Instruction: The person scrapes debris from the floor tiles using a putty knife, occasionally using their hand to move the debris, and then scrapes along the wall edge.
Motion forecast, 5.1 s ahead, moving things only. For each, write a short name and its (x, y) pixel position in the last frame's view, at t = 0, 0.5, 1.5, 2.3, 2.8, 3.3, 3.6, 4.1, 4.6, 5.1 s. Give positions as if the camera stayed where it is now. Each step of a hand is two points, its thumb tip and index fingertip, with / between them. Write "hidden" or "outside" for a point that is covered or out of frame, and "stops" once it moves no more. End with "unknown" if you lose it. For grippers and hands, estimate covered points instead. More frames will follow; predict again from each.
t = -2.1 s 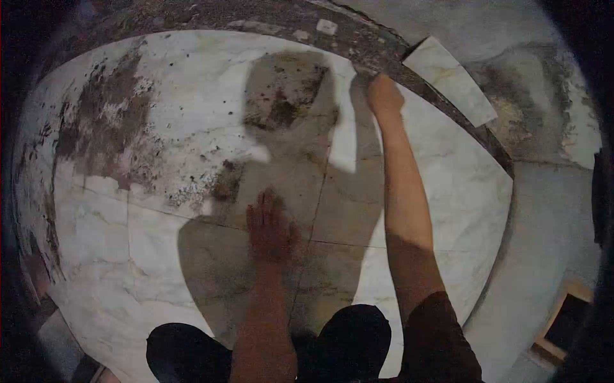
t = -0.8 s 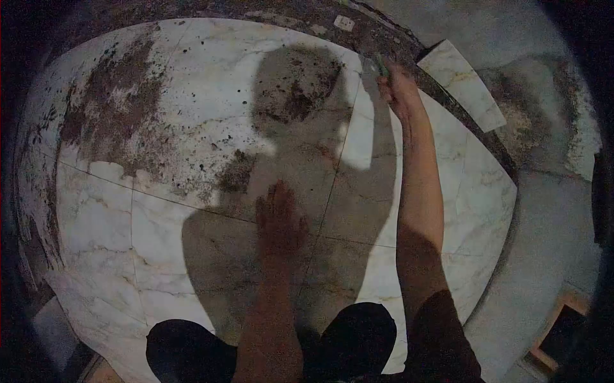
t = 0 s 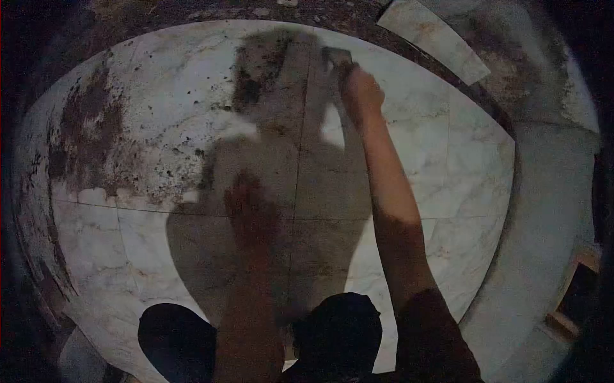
metal putty knife with green handle: (342, 67) (381, 170) (374, 142) (382, 75) (387, 58) (410, 80) (395, 215) (428, 202) (442, 144) (344, 279)
right hand: (347, 79)/(352, 75) (385, 195)/(391, 180) (375, 167)/(382, 148) (384, 86)/(389, 89) (389, 67)/(393, 69) (410, 89)/(416, 89) (397, 224)/(405, 216) (427, 203)/(431, 196) (446, 159)/(447, 152) (344, 294)/(349, 280)

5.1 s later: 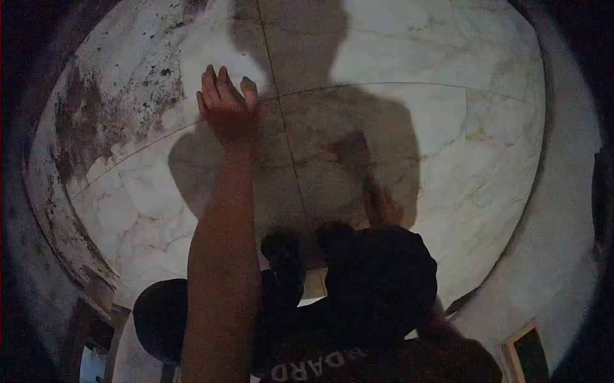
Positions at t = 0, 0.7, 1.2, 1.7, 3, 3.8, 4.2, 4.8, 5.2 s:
metal putty knife with green handle: (361, 165) (302, 101) (274, 118) (286, 129) (407, 262) (454, 167) (410, 194) (422, 143) (400, 142)
left hand: (247, 80)/(223, 68) (95, 75)/(89, 57) (193, 193)/(186, 184) (226, 203)/(222, 195) (213, 137)/(204, 130) (203, 153)/(204, 143) (186, 149)/(180, 132) (206, 143)/(205, 132) (207, 133)/(197, 117)
right hand: (364, 184)/(368, 165) (316, 133)/(316, 118) (295, 144)/(300, 133) (302, 149)/(305, 132) (406, 273)/(410, 267) (455, 184)/(458, 173) (409, 217)/(413, 207) (420, 161)/(425, 154) (398, 166)/(412, 153)

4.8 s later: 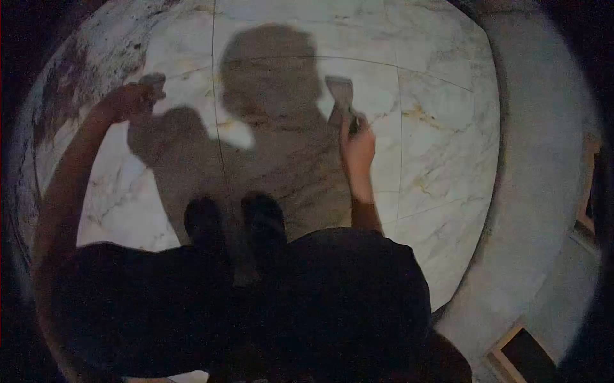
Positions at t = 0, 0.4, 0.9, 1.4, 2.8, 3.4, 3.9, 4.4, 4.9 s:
metal putty knife with green handle: (345, 102) (326, 109) (300, 74) (274, 80) (239, 71) (293, 43) (353, 82) (357, 89) (355, 79)
left hand: (149, 100)/(151, 95) (152, 93)/(149, 83) (146, 88)/(141, 77) (152, 88)/(147, 79) (164, 92)/(157, 86) (160, 76)/(155, 67) (149, 77)/(140, 73) (182, 67)/(176, 58) (173, 80)/(173, 64)
right hand: (344, 118)/(353, 117) (325, 132)/(340, 121) (298, 87)/(308, 84) (279, 109)/(291, 99) (243, 96)/(248, 88) (291, 67)/(298, 56) (353, 96)/(358, 96) (356, 101)/(365, 101) (350, 99)/(360, 97)

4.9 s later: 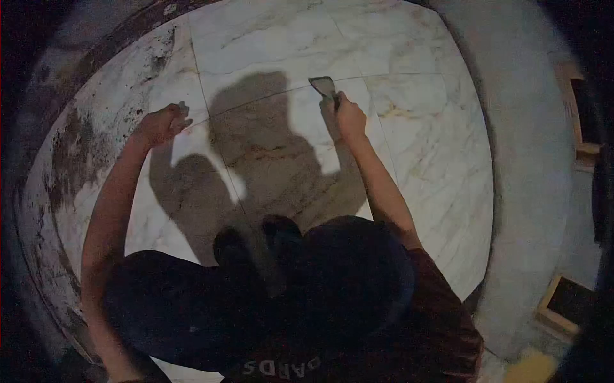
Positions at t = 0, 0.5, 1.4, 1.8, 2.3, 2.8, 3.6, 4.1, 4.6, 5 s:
metal putty knife with green handle: (329, 93) (330, 103) (347, 175) (348, 166) (355, 132) (363, 105) (374, 111) (368, 135) (372, 112) (347, 134)
left hand: (182, 130)/(179, 117) (189, 139)/(187, 125) (211, 125)/(214, 113) (208, 143)/(214, 125) (210, 141)/(216, 129) (234, 163)/(243, 143) (227, 154)/(233, 132) (234, 153)/(239, 129) (231, 157)/(236, 131) (223, 160)/(231, 136)
right hand: (330, 111)/(338, 107) (330, 111)/(339, 109) (346, 191)/(350, 182) (350, 178)/(356, 165) (354, 150)/(361, 139) (362, 123)/(367, 119) (373, 123)/(381, 116) (365, 151)/(372, 148) (373, 123)/(380, 122) (347, 150)/(355, 140)

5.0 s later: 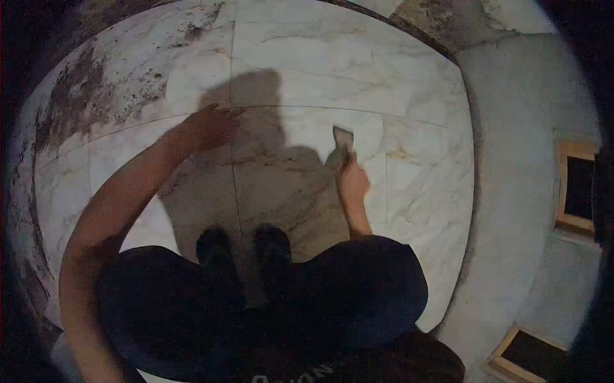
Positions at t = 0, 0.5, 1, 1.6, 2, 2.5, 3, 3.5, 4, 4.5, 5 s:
metal putty knife with green handle: (346, 146) (357, 122) (336, 154) (315, 216) (333, 259) (333, 218) (337, 176) (327, 208) (304, 217) (300, 192) (276, 171)
left hand: (228, 138)/(242, 119) (218, 139)/(229, 122) (224, 130)/(240, 111) (225, 132)/(234, 114) (238, 114)/(249, 94) (217, 126)/(236, 108) (205, 136)/(225, 116) (209, 127)/(230, 109) (214, 133)/(226, 115) (213, 137)/(224, 118) (215, 130)/(224, 114)
right hand: (344, 161)/(352, 154) (354, 138)/(359, 135) (335, 170)/(343, 160) (312, 200)/(316, 190) (330, 271)/(334, 259) (331, 238)/(338, 227) (336, 200)/(341, 192) (326, 224)/(331, 211) (308, 206)/(315, 194) (295, 185)/(299, 173) (281, 191)/(284, 177)

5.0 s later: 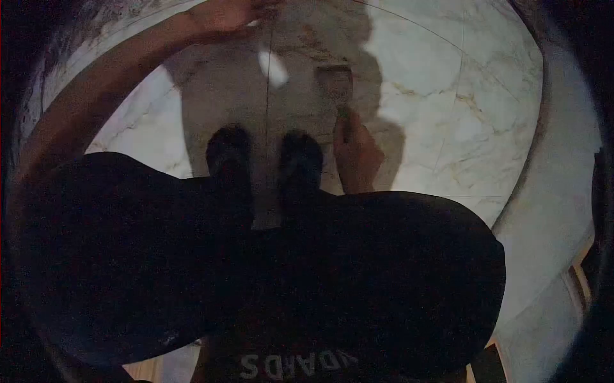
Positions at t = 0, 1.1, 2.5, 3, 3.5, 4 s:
metal putty knife with green handle: (339, 99) (314, 88) (397, 138) (410, 125) (426, 152) (445, 163)
left hand: (256, 28)/(273, 9) (228, 27)/(238, 6) (277, 7)/outside (246, 21)/outside outside outside
right hand: (339, 128)/(348, 110) (314, 106)/(323, 102) (413, 119)/(421, 115) (410, 127)/(420, 122) (422, 170)/(429, 170) (451, 168)/(451, 162)

